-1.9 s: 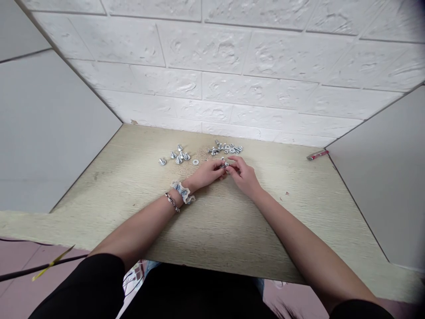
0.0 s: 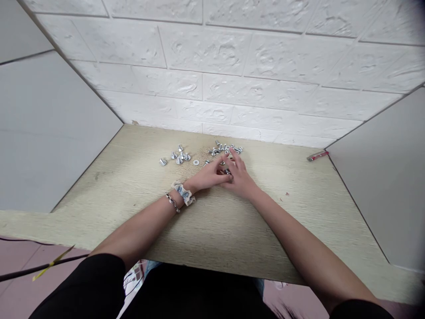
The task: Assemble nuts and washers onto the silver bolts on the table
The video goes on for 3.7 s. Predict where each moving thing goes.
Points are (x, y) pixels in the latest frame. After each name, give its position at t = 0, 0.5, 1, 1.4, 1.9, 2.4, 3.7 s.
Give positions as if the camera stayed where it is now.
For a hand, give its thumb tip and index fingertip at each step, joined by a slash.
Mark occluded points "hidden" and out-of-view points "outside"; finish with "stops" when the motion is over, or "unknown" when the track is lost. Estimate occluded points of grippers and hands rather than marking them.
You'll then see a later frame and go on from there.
left hand: (233, 179)/(233, 155) (225, 159)/(220, 148) (231, 174)/(230, 154) (230, 169)/(225, 151) (229, 166)/(226, 151) (233, 173)/(227, 149) (232, 175)/(231, 154)
right hand: (219, 181)/(220, 157) (223, 172)/(223, 162) (225, 173)/(222, 160) (222, 174)/(219, 165) (227, 169)/(226, 164) (224, 172)/(219, 164) (225, 173)/(220, 165)

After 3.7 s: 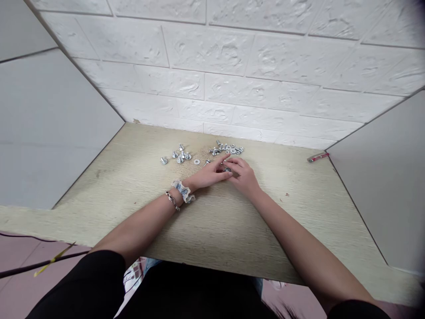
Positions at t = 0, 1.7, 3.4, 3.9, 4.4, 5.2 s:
left hand: (232, 175)/(231, 154) (232, 168)/(221, 146) unknown

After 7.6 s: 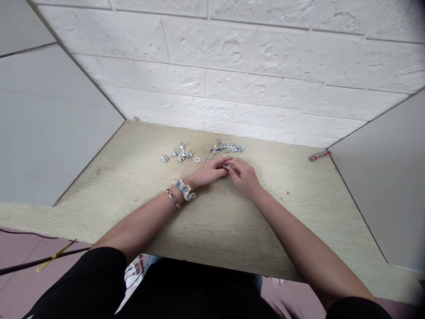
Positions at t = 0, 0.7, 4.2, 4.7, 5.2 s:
silver bolt with washer and nut: (228, 166) hidden (223, 160) (223, 160) (215, 159)
left hand: (229, 173)/(240, 160) (231, 167)/(237, 161) (209, 161)/(203, 167) (194, 148)/(193, 154) (193, 149)/(192, 155)

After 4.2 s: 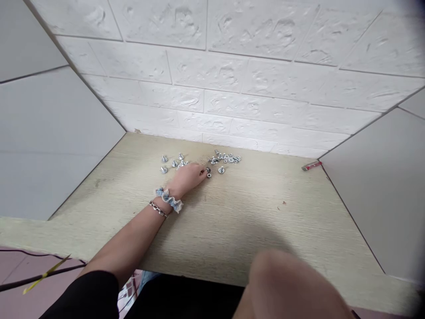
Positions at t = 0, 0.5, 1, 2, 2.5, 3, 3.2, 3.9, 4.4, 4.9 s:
silver bolt with washer and nut: (222, 170) (222, 170) (214, 170) (198, 168) (193, 160) stops
short silver bolt: (208, 170) (204, 177) (204, 177) (204, 177) (204, 177) (202, 169) (201, 165) (198, 152) (193, 148) (195, 150)
left hand: (208, 172)/(202, 177) (194, 159)/(192, 165) (193, 160)/(192, 166) (196, 159)/(194, 166) (203, 164)/(199, 172) (207, 170)/(203, 178) (208, 170)/(206, 176) (200, 154)/(200, 154) (193, 151)/(195, 150) (196, 152)/(196, 152)

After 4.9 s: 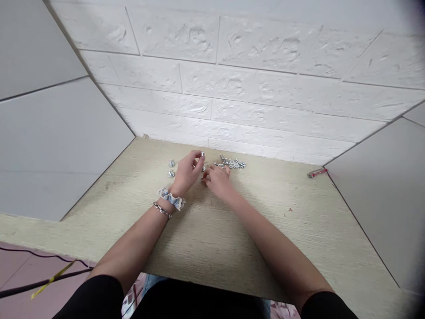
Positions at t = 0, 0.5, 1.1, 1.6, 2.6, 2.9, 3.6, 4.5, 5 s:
short silver bolt: (203, 155) (219, 172) (218, 171) (218, 171) (218, 170) (220, 171) (218, 170) (216, 168) (220, 170)
flat silver washer: (203, 179) (221, 172) (220, 172) (218, 171) (218, 171) (220, 171) (218, 171) (216, 168) (220, 171)
silver hex nut: (215, 180) (215, 180) (215, 180) (215, 180) (215, 180) hidden hidden (215, 181) (224, 170)
left hand: (203, 157)/(203, 157) (220, 174)/(220, 178) (218, 176)/(219, 178) (219, 172)/(217, 175) (219, 172)/(217, 175) (220, 174)/(220, 175) (218, 173)/(218, 169) (218, 171)/(218, 173) (220, 174)/(222, 173)
right hand: (205, 178)/(204, 178) (224, 173)/(223, 174) (221, 174)/(218, 176) (228, 170)/(225, 168) (226, 173)/(224, 174) (224, 171)/(221, 170) (221, 174)/(215, 167) (215, 181)/(214, 182) (224, 171)/(219, 168)

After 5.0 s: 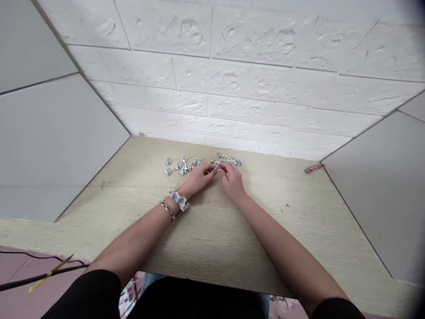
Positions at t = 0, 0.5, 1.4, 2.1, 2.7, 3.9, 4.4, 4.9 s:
left hand: (217, 172)/(219, 171) (216, 172)/(219, 171) (217, 171)/(221, 170) (218, 171)/(220, 172) (218, 173)/(222, 173) (217, 176)/(220, 180) (218, 171)/(222, 170) (218, 175)/(221, 177)
right hand: (221, 168)/(216, 166) (219, 170)/(213, 167) (218, 170)/(216, 169) (221, 170)/(217, 165) (215, 171)/(220, 174) (215, 171)/(215, 161) (220, 170)/(214, 166) (216, 170)/(215, 168)

